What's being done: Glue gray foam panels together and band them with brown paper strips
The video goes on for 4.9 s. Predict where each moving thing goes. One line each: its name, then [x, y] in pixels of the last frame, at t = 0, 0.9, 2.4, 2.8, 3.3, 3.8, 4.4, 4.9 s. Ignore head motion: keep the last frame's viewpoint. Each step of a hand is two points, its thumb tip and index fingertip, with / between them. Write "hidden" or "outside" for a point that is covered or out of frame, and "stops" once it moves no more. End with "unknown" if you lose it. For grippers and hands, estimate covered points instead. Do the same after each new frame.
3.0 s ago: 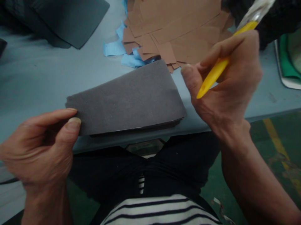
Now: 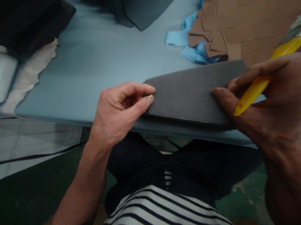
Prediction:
yellow-handled glue brush: [272, 72] [271, 61] [222, 66] [239, 66] [237, 63] outside outside hidden
gray foam panel: [197, 94] [195, 101] stops
left hand: [155, 99]/[155, 92] [207, 104]/[204, 77] [188, 95]/[184, 74] [194, 96]/[187, 73] [196, 96]/[187, 73] [226, 100]/[208, 69] [235, 104]/[211, 72] [238, 104]/[212, 73]
right hand: [213, 89]/[234, 81] [221, 84]/[233, 87] [195, 83]/[198, 75] [205, 85]/[212, 71] [217, 80]/[213, 65] outside outside unknown

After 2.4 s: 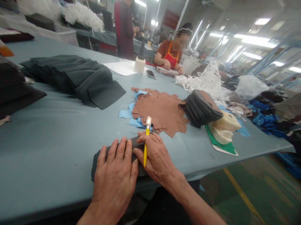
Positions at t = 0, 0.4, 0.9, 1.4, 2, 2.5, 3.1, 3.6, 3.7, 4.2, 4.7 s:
yellow-handled glue brush: [147, 139] [155, 137] [154, 136] [185, 143] [189, 146] [183, 143] [123, 154] [114, 144] [107, 143] [90, 145] [92, 138]
left hand: [132, 159]/[130, 142] [136, 159]/[132, 141] [138, 158]/[132, 141] [157, 155]/[145, 137] [162, 158]/[147, 138] [163, 158]/[148, 139] [155, 156]/[155, 139] [162, 159]/[156, 145] [164, 161]/[153, 149] [165, 162]/[157, 149] [165, 159]/[150, 139]
right hand: [137, 149]/[137, 144] [144, 148]/[145, 140] [149, 145]/[144, 138] [172, 149]/[171, 141] [181, 148]/[179, 144] [202, 138]/[184, 143] [112, 143]/[124, 161] [104, 133]/[117, 143] [89, 133]/[111, 142] [68, 141]/[99, 148] [71, 132]/[99, 140]

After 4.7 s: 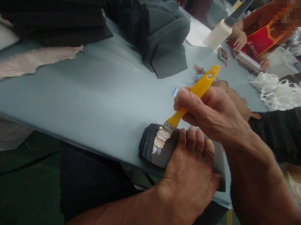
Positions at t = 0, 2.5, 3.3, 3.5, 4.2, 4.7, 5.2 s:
yellow-handled glue brush: [183, 109] [187, 203] [225, 188] [234, 184] outside outside [293, 184]
right hand: [175, 86]/[177, 114] [182, 215]/[187, 214] unknown

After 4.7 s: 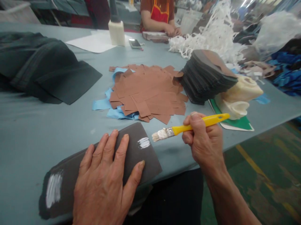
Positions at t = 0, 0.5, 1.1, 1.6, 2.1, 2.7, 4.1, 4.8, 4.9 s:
yellow-handled glue brush: [190, 127] [194, 129] [179, 128] [194, 130] [197, 108] [204, 108] hidden hidden hidden
left hand: [139, 163]/[127, 138] [131, 167]/[124, 139] [123, 167]/[127, 139] [125, 164]/[122, 137] [111, 123]/[103, 100] [139, 99]/[133, 93] unknown
right hand: [189, 109]/[184, 127] [204, 113]/[188, 127] [193, 112]/[175, 127] [206, 116]/[190, 127] [217, 94]/[193, 108] [222, 95]/[204, 108] unknown

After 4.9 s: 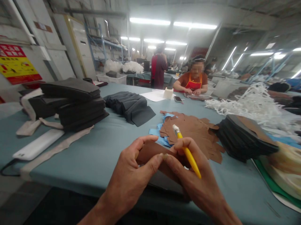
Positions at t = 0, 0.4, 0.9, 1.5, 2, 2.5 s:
yellow-handled glue brush: [186, 150] [171, 143] [163, 143] [160, 151] stops
brown paper strip: [161, 157] [153, 154] [147, 155] [151, 165] stops
left hand: [164, 154]/[158, 141] [151, 150]/[148, 137] [134, 141]/[135, 134] [124, 158]/[123, 152] [129, 161]/[128, 157] [128, 161]/[128, 157]
right hand: [163, 153]/[174, 156] [153, 151]/[161, 147] [147, 149]/[154, 146] [147, 158]/[158, 157] [148, 158]/[157, 157] [148, 158]/[155, 157]

